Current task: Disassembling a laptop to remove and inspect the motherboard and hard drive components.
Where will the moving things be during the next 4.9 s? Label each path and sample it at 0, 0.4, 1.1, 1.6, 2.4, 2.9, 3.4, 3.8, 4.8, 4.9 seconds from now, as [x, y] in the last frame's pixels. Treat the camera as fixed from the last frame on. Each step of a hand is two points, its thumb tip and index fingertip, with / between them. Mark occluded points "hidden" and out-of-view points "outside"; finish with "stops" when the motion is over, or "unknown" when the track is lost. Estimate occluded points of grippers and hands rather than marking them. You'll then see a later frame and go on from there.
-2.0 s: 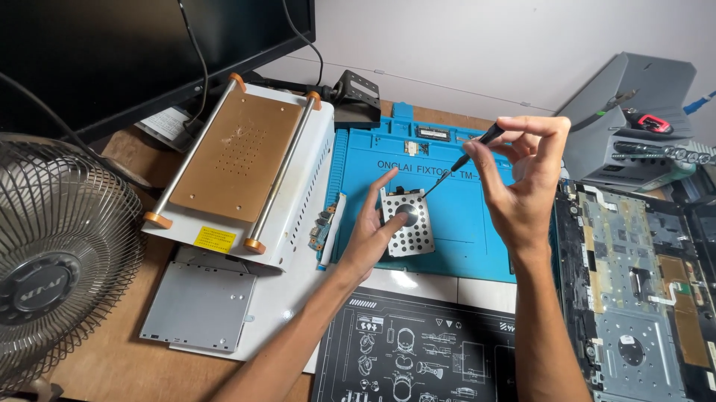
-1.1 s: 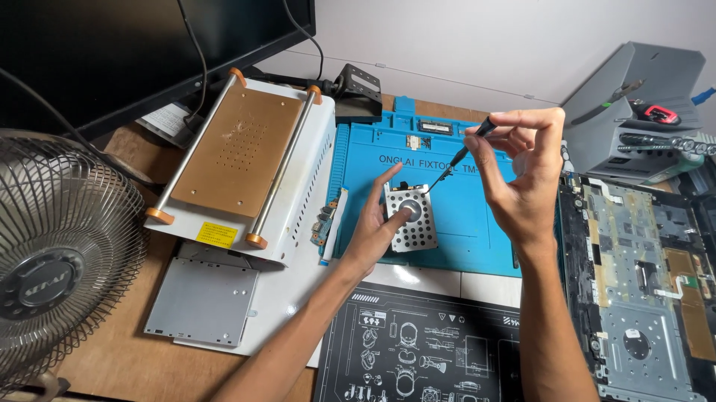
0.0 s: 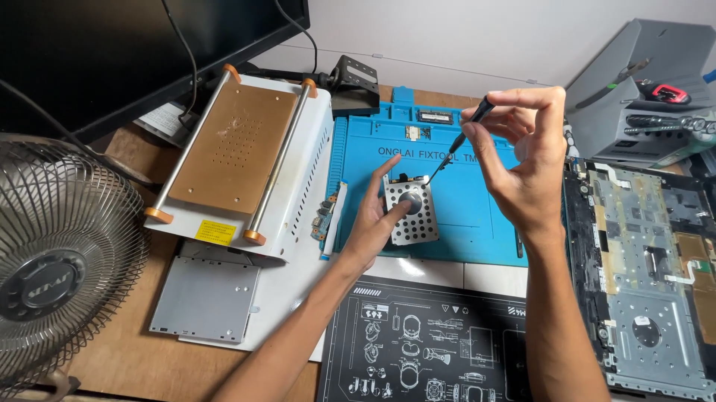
hard drive in perforated metal caddy: [411, 210] [411, 210] [408, 210] [403, 200] [399, 196] [397, 196] [397, 196] [397, 196] [401, 190] [400, 190]
black screwdriver with blue cap: [459, 141] [461, 141] [453, 144] [454, 140] [452, 163] [450, 166] [448, 166] [444, 165] stops
left hand: [409, 202]/[399, 154] [408, 202]/[398, 155] [407, 200]/[396, 151] [400, 192]/[379, 151] [391, 191]/[368, 152] [390, 190]/[367, 152] [391, 191]/[366, 153] [389, 191]/[366, 153] [403, 199]/[369, 149] [403, 198]/[370, 149]
right hand: [468, 122]/[498, 93] [470, 122]/[502, 88] [459, 131]/[492, 98] [464, 131]/[506, 108] [456, 154]/[479, 119] [451, 159]/[475, 125] [451, 154]/[476, 122] [444, 155]/[468, 120] [449, 150]/[484, 112] [447, 153]/[480, 115]

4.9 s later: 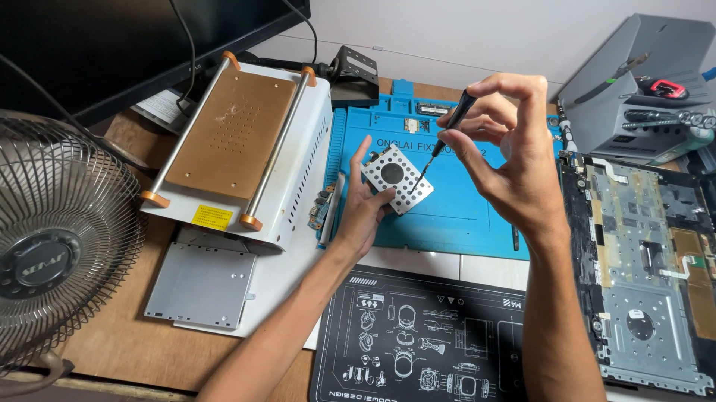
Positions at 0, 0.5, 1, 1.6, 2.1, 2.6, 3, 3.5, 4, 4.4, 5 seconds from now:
black screwdriver with blue cap: [441, 142] [439, 145] [438, 147] [428, 155] [426, 158] [419, 165] stops
right hand: [443, 136]/[477, 96] [437, 143]/[448, 106] [436, 144]/[448, 129] [429, 153]/[437, 131] [427, 154]/[438, 144] [419, 163]/[423, 144] stops

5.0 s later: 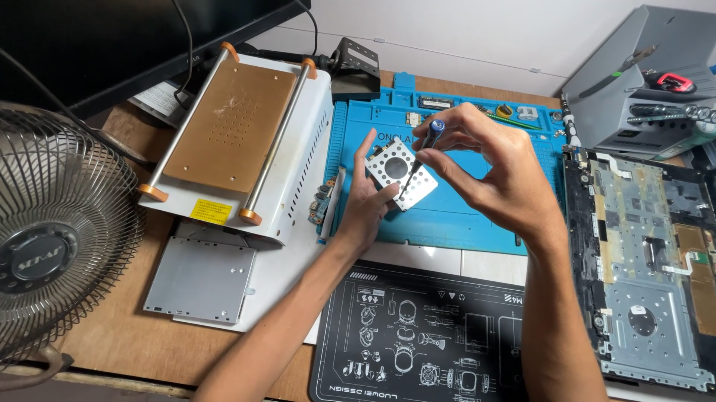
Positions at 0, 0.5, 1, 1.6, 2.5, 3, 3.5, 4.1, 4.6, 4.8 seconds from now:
hard drive in perforated metal caddy: [401, 173] [401, 174] [400, 174] [400, 175] [401, 175] [411, 206] stops
black screwdriver with blue cap: [420, 161] [418, 164] [419, 164] [420, 170] [423, 175] [436, 149] [427, 149] stops
left hand: [401, 183]/[375, 130] [400, 184]/[374, 130] [399, 184]/[373, 129] [399, 186]/[373, 130] [399, 189]/[373, 130] [407, 182]/[394, 138] [412, 185]/[401, 142] stops
right hand: [420, 158]/[421, 138] [419, 160]/[420, 141] [419, 160]/[421, 142] [420, 169]/[434, 154] [417, 172]/[443, 158] [438, 139]/[464, 128] [427, 142]/[438, 133] [428, 143]/[437, 134] stops

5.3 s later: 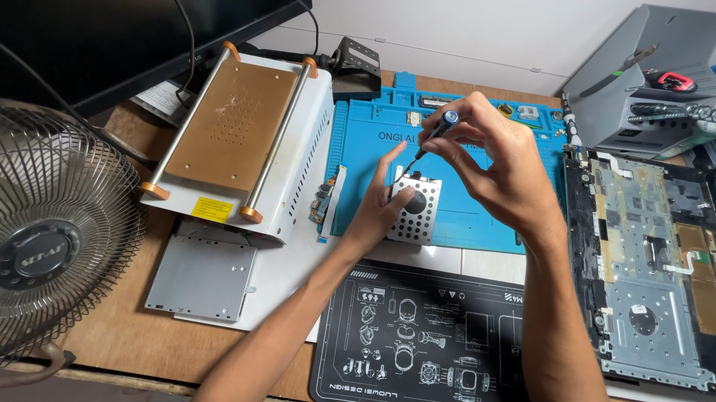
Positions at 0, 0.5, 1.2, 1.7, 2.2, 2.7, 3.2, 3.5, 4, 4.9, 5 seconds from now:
black screwdriver with blue cap: [424, 150] [426, 149] [426, 150] [426, 151] [431, 151] [428, 151] [436, 142] [482, 141] [456, 154] [451, 158] [451, 158]
left hand: [414, 185]/[406, 142] [415, 186]/[407, 143] [416, 186]/[408, 143] [416, 186]/[408, 143] [415, 185]/[408, 143] [413, 185]/[404, 144] [413, 184]/[402, 146] [407, 184]/[402, 147] [413, 181]/[410, 153] [405, 181]/[410, 178] [404, 180]/[409, 178]
right hand: [427, 143]/[436, 136] [429, 143]/[440, 136] [429, 142]/[442, 139] [429, 143]/[444, 137] [429, 141]/[464, 140] [425, 142]/[454, 135] [436, 128]/[454, 120] [482, 100]/[478, 105] [427, 167]/[432, 168] [431, 177]/[434, 164] [430, 177]/[433, 165]

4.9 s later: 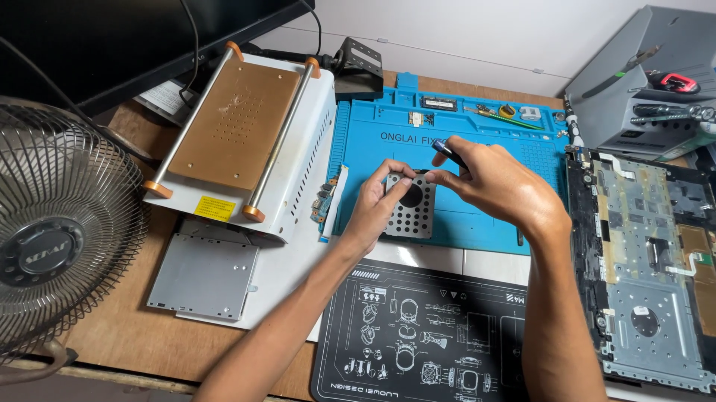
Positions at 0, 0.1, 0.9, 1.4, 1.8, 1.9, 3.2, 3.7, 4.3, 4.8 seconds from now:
hard drive in perforated metal caddy: [409, 204] [409, 205] [412, 209] [421, 199] [419, 196] [417, 194] [411, 174] [435, 192] [441, 185] [390, 238]
black screwdriver with blue cap: [454, 157] [454, 158] [450, 167] [452, 157] [442, 154] [439, 156] [443, 171] [461, 179] [466, 173] [409, 218]
left hand: [408, 180]/[413, 177] [407, 180]/[412, 178] [414, 182]/[409, 176] [431, 194]/[418, 168] [431, 198]/[418, 162] [421, 190]/[415, 162] [396, 169]/[405, 147] [426, 194]/[429, 159] [426, 187]/[436, 189] [372, 264]/[359, 226]
right hand: [433, 177]/[437, 164] [433, 177]/[436, 164] [435, 182]/[443, 184] [437, 177]/[450, 181] [416, 175]/[429, 178] [409, 178]/[424, 177] [404, 200]/[427, 174] [432, 238]/[451, 188] [429, 225]/[471, 186] [395, 296]/[411, 222]

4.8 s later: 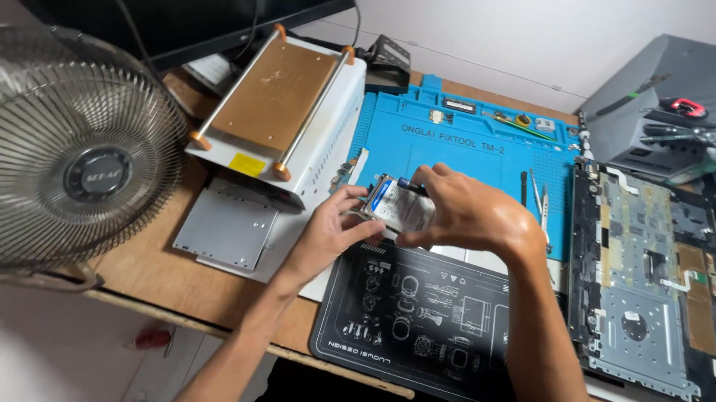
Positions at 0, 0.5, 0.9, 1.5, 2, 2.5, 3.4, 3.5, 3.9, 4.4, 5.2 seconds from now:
hard drive in perforated metal caddy: [399, 208] [231, 260] [228, 234] [228, 231] stops
black screwdriver with blue cap: [418, 189] [243, 244] [235, 231] [233, 234] [448, 182] [468, 193] [499, 210] [498, 206] [501, 208] [493, 207] [436, 234]
bunch of metal tweezers and black pry tool: [536, 205] [536, 205] [536, 205] [536, 205] [536, 205] [530, 198] [489, 194] [488, 195] [489, 197] [476, 194] [447, 235]
left hand: [381, 227]/[372, 195] [198, 286]/[224, 235] [205, 259]/[218, 213] [201, 257]/[216, 207] [306, 265]/[327, 239] [431, 230]/[437, 216] [421, 231]/[428, 222] [422, 231]/[428, 222] [422, 231]/[427, 222] [421, 228]/[428, 220] [415, 228]/[421, 215]
right hand: [400, 255]/[420, 196] [238, 288]/[248, 230] [229, 265]/[239, 210] [226, 258]/[237, 214] [422, 201]/[450, 184] [515, 218]/[542, 226] [490, 217]/[501, 212] [487, 219]/[499, 215] [487, 222]/[501, 216] [477, 218]/[487, 210] [426, 244]/[426, 225]

